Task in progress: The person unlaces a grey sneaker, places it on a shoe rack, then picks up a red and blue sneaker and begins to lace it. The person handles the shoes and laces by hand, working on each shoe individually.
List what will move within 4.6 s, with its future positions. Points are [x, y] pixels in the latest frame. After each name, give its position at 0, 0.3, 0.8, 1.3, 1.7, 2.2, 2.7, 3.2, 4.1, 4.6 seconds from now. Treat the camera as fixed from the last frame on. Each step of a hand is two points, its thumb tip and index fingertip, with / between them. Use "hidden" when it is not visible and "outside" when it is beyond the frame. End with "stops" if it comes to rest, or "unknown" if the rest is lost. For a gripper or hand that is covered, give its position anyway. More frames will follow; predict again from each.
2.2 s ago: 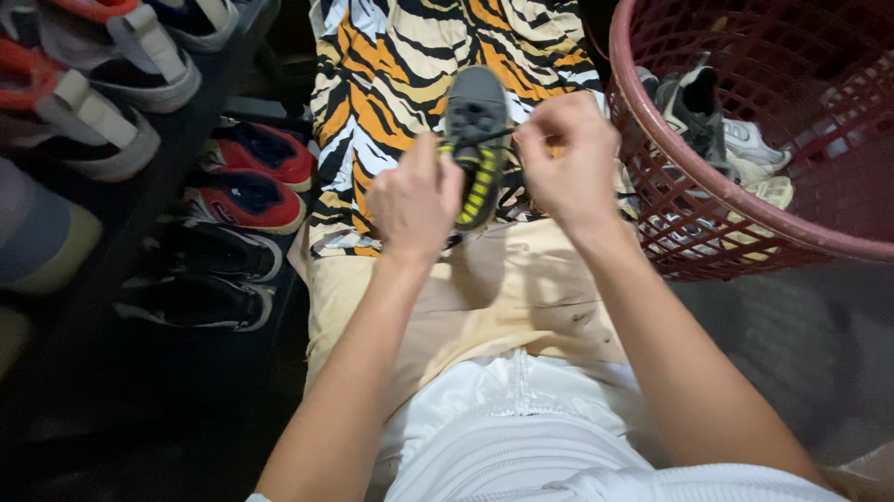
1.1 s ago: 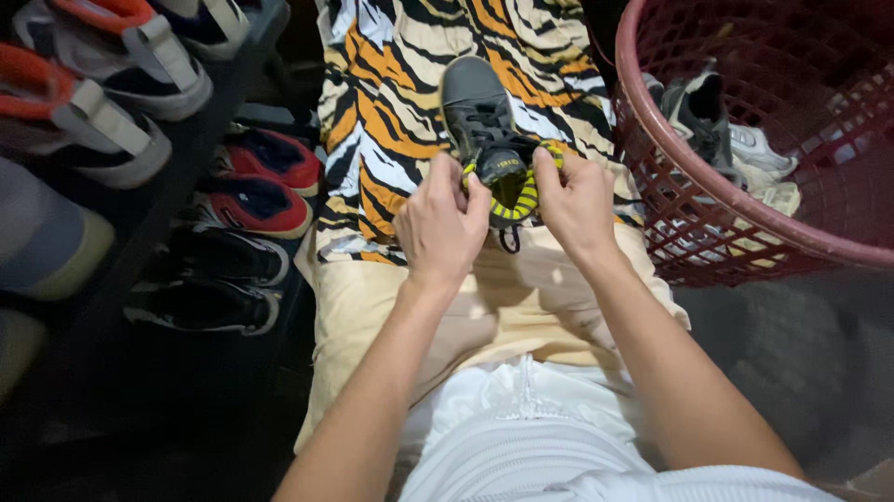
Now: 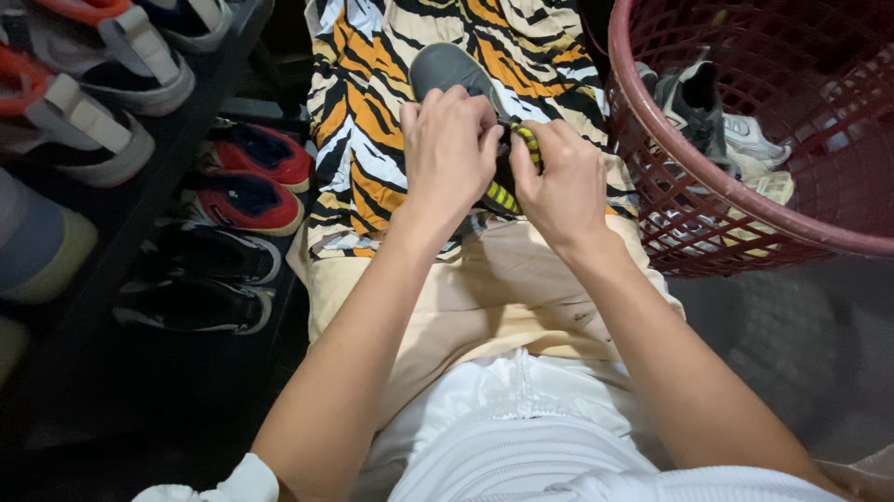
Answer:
grey sneaker with yellow-striped lining: [482, 123] [517, 120] [490, 129] [491, 143] [490, 135] [499, 137] [484, 137] [485, 141] [439, 159] [461, 151]
black shoelace: [501, 123] [473, 126] [509, 129] [472, 139] [499, 131] [472, 131] [481, 123] [486, 131] [495, 151] [455, 137]
left hand: [502, 129]/[488, 129] [412, 137]/[406, 140] [507, 146]/[499, 146] [444, 154]/[419, 143] [500, 155]/[486, 159] [479, 158]/[437, 150] [472, 165]/[458, 165] [441, 158]/[428, 164] [412, 161]/[400, 166] [448, 171]/[433, 174]
right hand: [517, 142]/[521, 128] [557, 127]/[564, 124] [525, 153]/[531, 135] [529, 151]/[536, 142] [526, 158]/[532, 145] [536, 141]/[545, 139] [487, 160]/[486, 141] [495, 178]/[504, 159] [572, 146]/[580, 147] [455, 165]/[466, 157]

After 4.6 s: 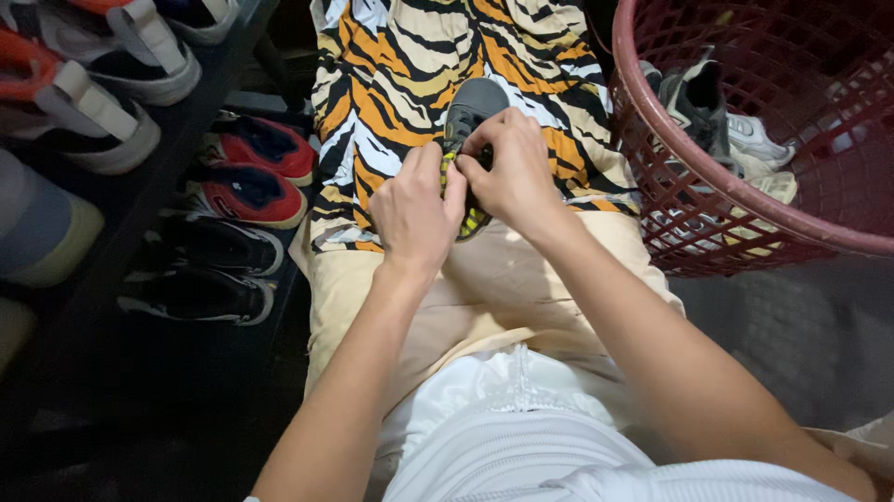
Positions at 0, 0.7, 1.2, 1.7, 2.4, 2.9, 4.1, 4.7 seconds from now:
grey sneaker with yellow-striped lining: [468, 146] [449, 154] [455, 154] [463, 148] [428, 145] [474, 136] [514, 148] [521, 141]
black shoelace: [462, 131] [471, 137] [490, 163] [500, 180] [488, 191] [474, 122] [515, 129] [498, 123]
left hand: [455, 166]/[440, 168] [429, 156]/[415, 158] [427, 155]/[415, 160] [442, 154]/[427, 158] [406, 143]/[395, 145] [458, 153]/[446, 155] [528, 184]/[505, 161] [482, 134]/[468, 122]
right hand: [462, 161]/[473, 152] [545, 124]/[551, 107] [498, 153]/[505, 151] [502, 142]/[504, 131] [522, 151]/[519, 155] [502, 143]/[521, 167] [571, 119]/[579, 119] [575, 123]/[580, 131]

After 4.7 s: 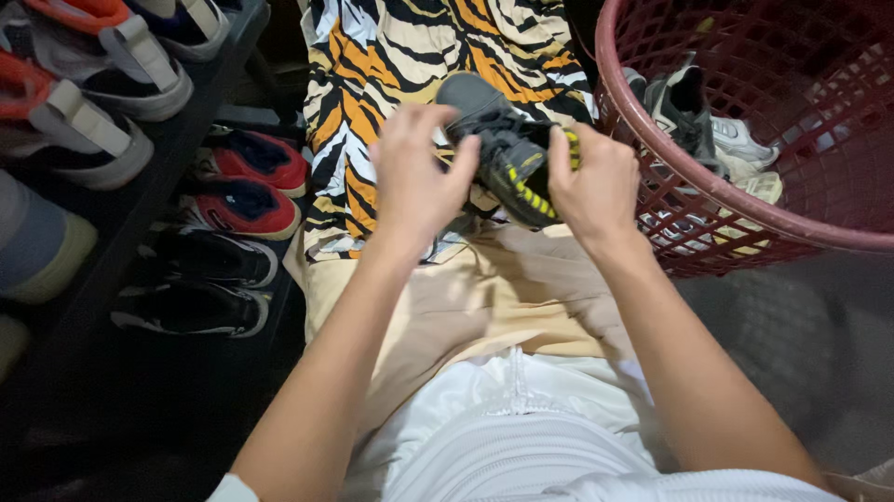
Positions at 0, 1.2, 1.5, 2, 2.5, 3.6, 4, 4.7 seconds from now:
grey sneaker with yellow-striped lining: [506, 148] [521, 158] [512, 165] [513, 155] [541, 149] [478, 143] [478, 144] [457, 149]
black shoelace: [482, 131] [498, 134] [503, 142] [460, 161] [469, 216] [494, 138] [481, 133] [493, 160]
left hand: [467, 143]/[453, 132] [498, 147]/[482, 125] [499, 152]/[490, 144] [416, 130]/[438, 132] [467, 182]/[458, 204] [424, 145]/[413, 144] [446, 154]/[439, 147] [405, 155]/[398, 151]
right hand: [557, 130]/[563, 137] [564, 143]/[574, 157] [550, 146]/[555, 154] [563, 137]/[572, 145] [583, 126]/[590, 138] [541, 131]/[540, 142] [498, 150]/[506, 139] [566, 141]/[560, 151]

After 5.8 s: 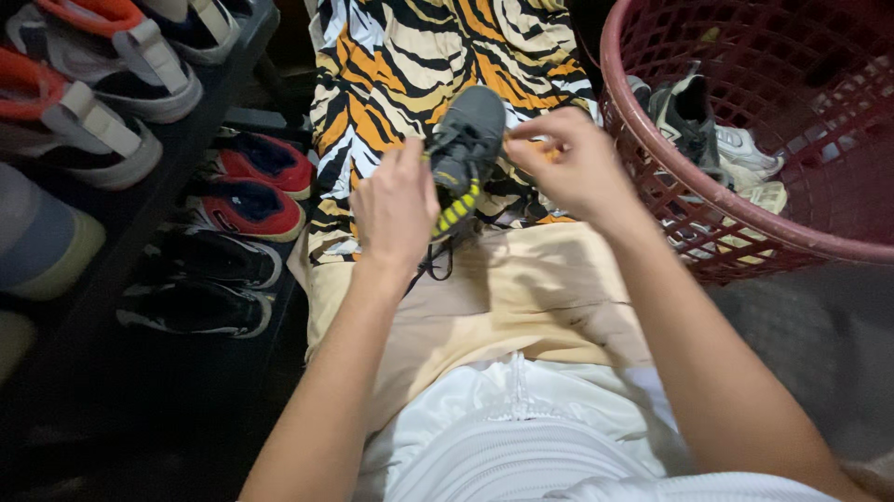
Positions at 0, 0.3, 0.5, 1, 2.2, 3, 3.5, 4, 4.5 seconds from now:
grey sneaker with yellow-striped lining: [461, 158] [469, 161] [467, 162] [446, 162] [467, 152] [503, 151] [513, 172] [517, 173] [525, 165]
black shoelace: [482, 153] [479, 183] [475, 169] [514, 157] [467, 144] [502, 147] [471, 189] [477, 247] [466, 209]
left hand: [426, 166]/[418, 154] [442, 166]/[433, 159] [440, 165]/[428, 160] [407, 168]/[394, 165] [446, 173]/[435, 173] [513, 157]/[493, 137] [460, 135]/[469, 151] [515, 154]/[505, 154] [461, 168]/[441, 150]
right hand: [514, 152]/[517, 139] [478, 168]/[483, 160] [481, 164]/[488, 161] [613, 149]/[612, 154] [494, 168]/[511, 182] [546, 145]/[553, 151] [568, 148]/[576, 150] [556, 154]/[563, 153] [574, 153]/[583, 150]

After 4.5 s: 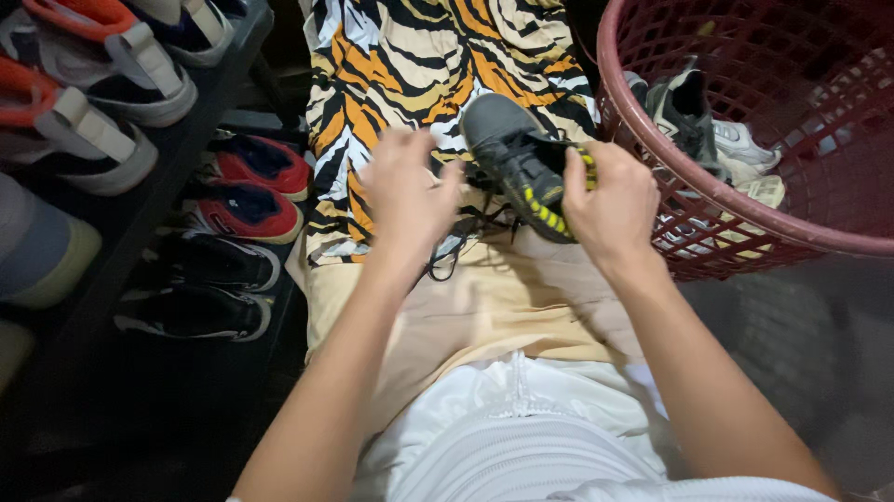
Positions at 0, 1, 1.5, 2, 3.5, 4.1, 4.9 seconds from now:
grey sneaker with yellow-striped lining: [522, 165] [513, 168] [501, 176] [515, 166] [465, 172] [428, 170] [422, 184]
black shoelace: [464, 209] [509, 152] [460, 212] [472, 171] [510, 160] [464, 227] [488, 227]
left hand: [458, 168]/[438, 150] [515, 153]/[503, 153] [446, 140]/[452, 148] [494, 155]/[460, 158] [409, 163]/[403, 166] [394, 166]/[393, 165] [374, 167]/[370, 167]
right hand: [572, 152]/[580, 148] [549, 159]/[550, 148] [548, 159]/[553, 151] [561, 154]/[565, 148] [601, 155]/[595, 155] [465, 153]/[474, 132] [533, 218]/[537, 222]

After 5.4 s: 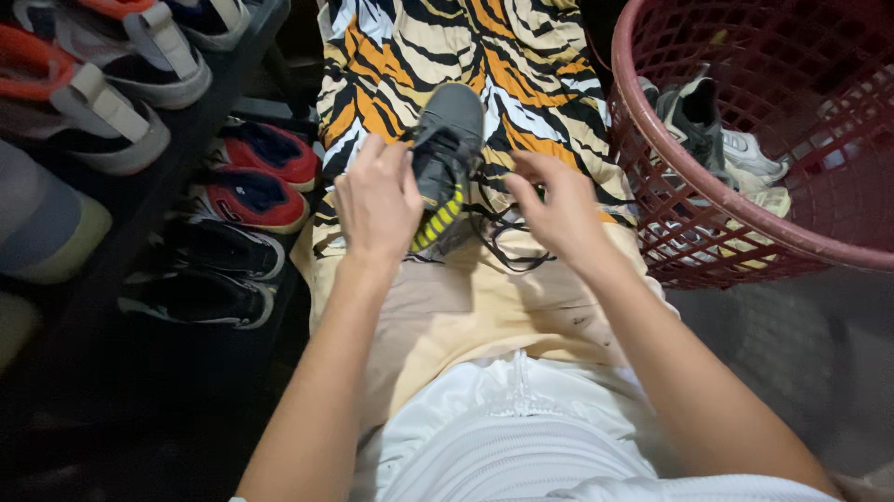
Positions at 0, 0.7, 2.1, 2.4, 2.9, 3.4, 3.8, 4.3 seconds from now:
grey sneaker with yellow-striped lining: [444, 167] [437, 172] [479, 191] [483, 198] [464, 183] [472, 177] [458, 175] [470, 177]
black shoelace: [506, 226] [527, 211] [520, 241] [520, 241] [527, 232] [514, 237] [528, 235] [519, 235]
left hand: [409, 155]/[408, 149] [395, 159]/[393, 159] [449, 173]/[443, 179] [454, 182]/[448, 184] [431, 172]/[426, 176] [448, 168]/[441, 175] [426, 165]/[422, 167] [435, 168]/[430, 172]
right hand: [510, 180]/[516, 157] [660, 127]/[645, 132] [516, 170]/[524, 169] [517, 186]/[522, 183] [529, 173]/[542, 174] [476, 172]/[482, 162] [543, 194]/[549, 183] [483, 166]/[489, 160]

